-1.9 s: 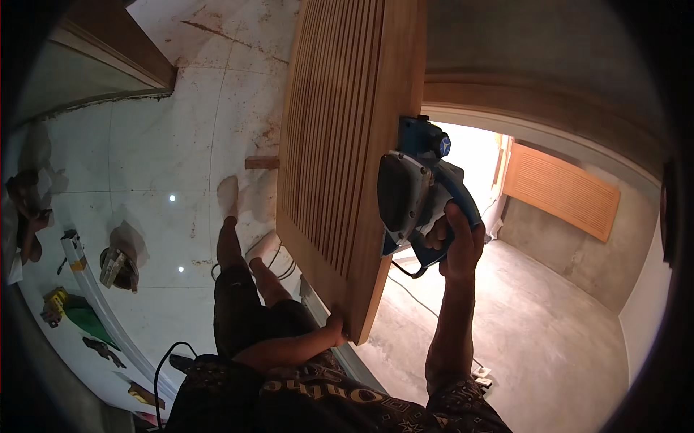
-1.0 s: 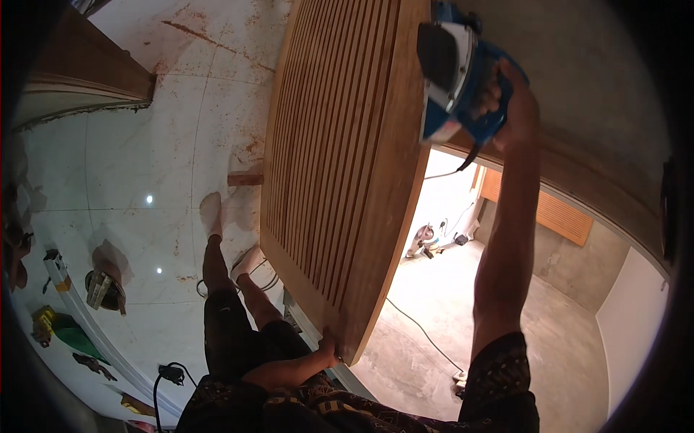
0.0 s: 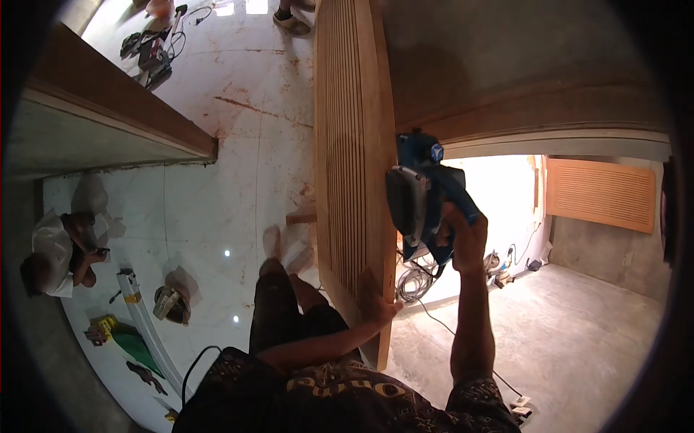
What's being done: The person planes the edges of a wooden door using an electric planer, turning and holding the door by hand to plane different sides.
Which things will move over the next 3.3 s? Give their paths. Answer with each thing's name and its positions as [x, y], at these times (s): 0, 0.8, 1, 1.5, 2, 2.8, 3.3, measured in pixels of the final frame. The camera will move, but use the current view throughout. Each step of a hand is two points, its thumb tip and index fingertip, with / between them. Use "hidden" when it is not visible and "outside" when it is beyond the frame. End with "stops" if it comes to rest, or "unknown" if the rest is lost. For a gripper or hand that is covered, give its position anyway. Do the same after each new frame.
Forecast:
blue electric planer: [425, 200] [405, 213] [401, 225] [391, 177] [375, 82] outside outside
slatted wooden door: [349, 152] [352, 133] [354, 139] [347, 126] [341, 96] [336, 68] [331, 65]
left hand: [404, 298]/[368, 267] [393, 319]/[365, 291] [395, 325]/[372, 313] [388, 303]/[360, 274] [388, 231]/[352, 196] [374, 178]/[341, 153] [362, 164]/[330, 145]
right hand: [448, 202]/[441, 202] [421, 233]/[419, 240] [418, 245]/[416, 251] [411, 188]/[409, 195] [395, 80]/[393, 86] outside outside

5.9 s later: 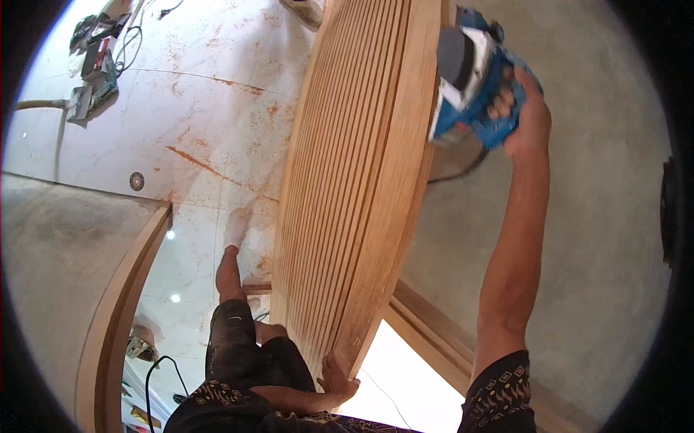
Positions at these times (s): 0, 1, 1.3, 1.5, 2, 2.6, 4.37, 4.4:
blue electric planer: [475, 81] [424, 170] [411, 157] [413, 153] [419, 77] outside [414, 45] [415, 36]
slatted wooden door: [345, 200] [322, 116] [324, 115] [323, 121] [324, 106] [313, 57] [322, 93] [322, 91]
left hand: [293, 289]/[286, 279] [358, 294]/[320, 249] [359, 284]/[321, 238] [361, 290]/[324, 245] [362, 264]/[326, 215] [364, 187]/[324, 128] [371, 245]/[330, 189] [371, 240]/[329, 185]
right hand: [508, 64]/[499, 72] [469, 189]/[458, 193] [454, 174]/[444, 179] [453, 173]/[445, 176] [461, 86]/[453, 93] outside [454, 51]/[448, 60] [454, 42]/[448, 50]

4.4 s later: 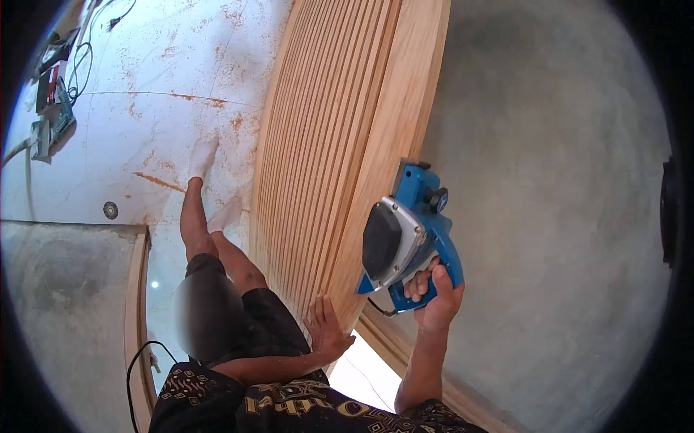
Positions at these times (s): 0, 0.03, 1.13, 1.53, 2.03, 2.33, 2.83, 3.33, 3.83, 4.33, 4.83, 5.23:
blue electric planer: [407, 238] [410, 230] outside [519, 93] [491, 133] [493, 23] outside outside [493, 242] [404, 331] [380, 323] [412, 254]
slatted wooden door: [321, 189] [321, 187] [341, 101] [349, 134] [353, 147] [352, 91] [363, 31] [367, 31] [344, 193] [323, 239] [319, 228] [316, 207]
left hand: [352, 334]/[325, 295] [352, 332]/[325, 292] [398, 236]/[365, 171] [397, 272]/[365, 217] [403, 287]/[363, 241] [422, 225]/[374, 162] [445, 143]/[389, 79] [439, 137]/[390, 72] [371, 321]/[346, 287] [345, 370]/[319, 344] [342, 370]/[314, 340] [347, 357]/[315, 322]
right hand: [438, 265]/[431, 263] [442, 256]/[435, 254] outside [561, 110]/[545, 109] [522, 156]/[513, 161] [530, 41]/[524, 50] outside outside [526, 265]/[514, 251] [422, 349]/[418, 345] [399, 344]/[395, 341] [447, 270]/[440, 273]

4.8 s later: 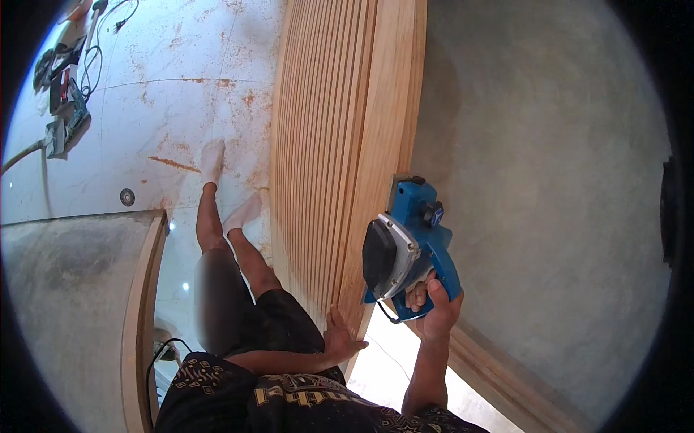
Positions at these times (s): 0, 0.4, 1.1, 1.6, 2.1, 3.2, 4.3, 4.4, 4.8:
blue electric planer: [406, 249] [422, 102] outside [406, 313] [369, 360] [393, 198] [373, 367] [368, 372] [361, 372]
slatted wooden door: [332, 168] [324, 136] [328, 120] [322, 219] [325, 245] [315, 196] [325, 277] [324, 278] [326, 271]
left hand: [366, 340]/[332, 302] [369, 317]/[328, 271] [367, 288]/[326, 237] [352, 358]/[327, 326] [344, 378]/[321, 353] [344, 362]/[314, 328] [344, 385]/[323, 364] [343, 388]/[322, 367] [341, 391]/[324, 368]
right hand: [433, 278]/[428, 275] [474, 112]/[467, 126] unknown

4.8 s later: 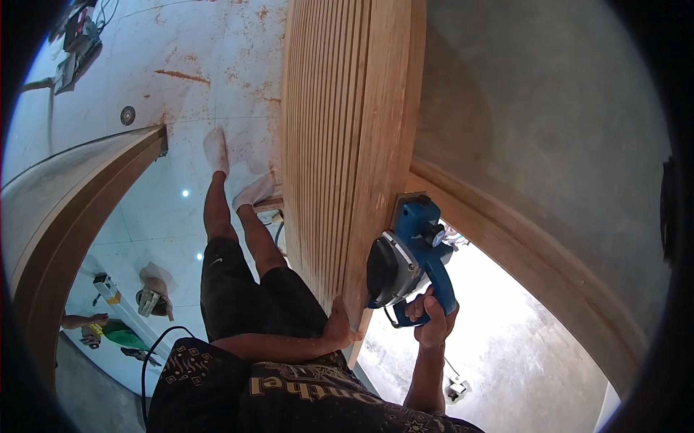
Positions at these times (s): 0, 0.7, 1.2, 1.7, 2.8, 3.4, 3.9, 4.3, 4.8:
blue electric planer: [408, 260] [412, 109] outside outside [380, 383] [357, 363] [350, 356] [350, 336] [379, 254]
slatted wooden door: [343, 124] [337, 90] [327, 62] [335, 82] [315, 240] [326, 232] [324, 222] [322, 209] [324, 218]
left hand: [363, 333]/[336, 292] [360, 310]/[327, 263] [349, 294]/[315, 240] [360, 303]/[328, 252] [343, 368]/[317, 351] [341, 374]/[323, 351] [339, 375]/[321, 351] stops
right hand: [430, 294]/[425, 290] [461, 134]/[455, 138] outside unknown

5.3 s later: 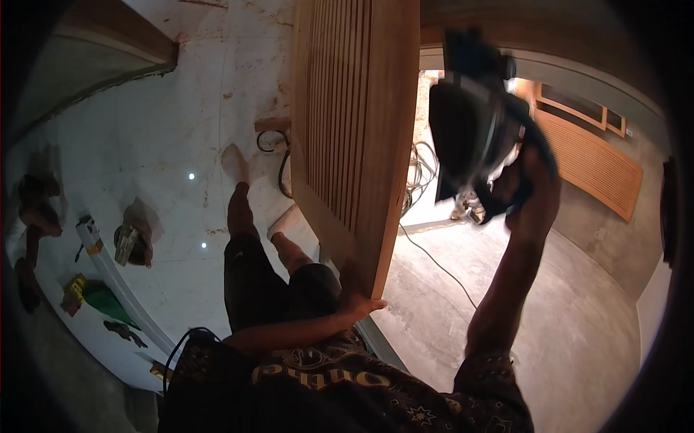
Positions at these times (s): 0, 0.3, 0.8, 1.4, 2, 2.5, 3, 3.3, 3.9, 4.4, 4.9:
blue electric planer: [477, 128] [437, 280] [391, 326] [382, 312] [383, 251] [395, 150] outside [456, 3] [403, 358] [373, 371] [352, 357]
slatted wooden door: [352, 70] [358, 119] [346, 151] [346, 132] [344, 93] [343, 74] [323, 69] [350, 76] [336, 184] [340, 243] [324, 245]
left hand: [386, 304]/[359, 273] [379, 318]/[353, 279] [339, 274]/[352, 271] [337, 267]/[351, 264] [337, 259]/[351, 258] [346, 269]/[350, 260] [341, 273]/[342, 262] [341, 278]/[341, 265] [337, 285]/[349, 280] [337, 294]/[347, 289] [327, 287]/[337, 283]
right hand: [531, 145]/[517, 141] [458, 301]/[452, 298] [407, 347]/[404, 347] [399, 335]/[397, 336] [410, 282]/[405, 279] [432, 161]/[428, 163] outside outside [420, 372]/[417, 368] [385, 384]/[382, 381] [365, 373]/[363, 373]

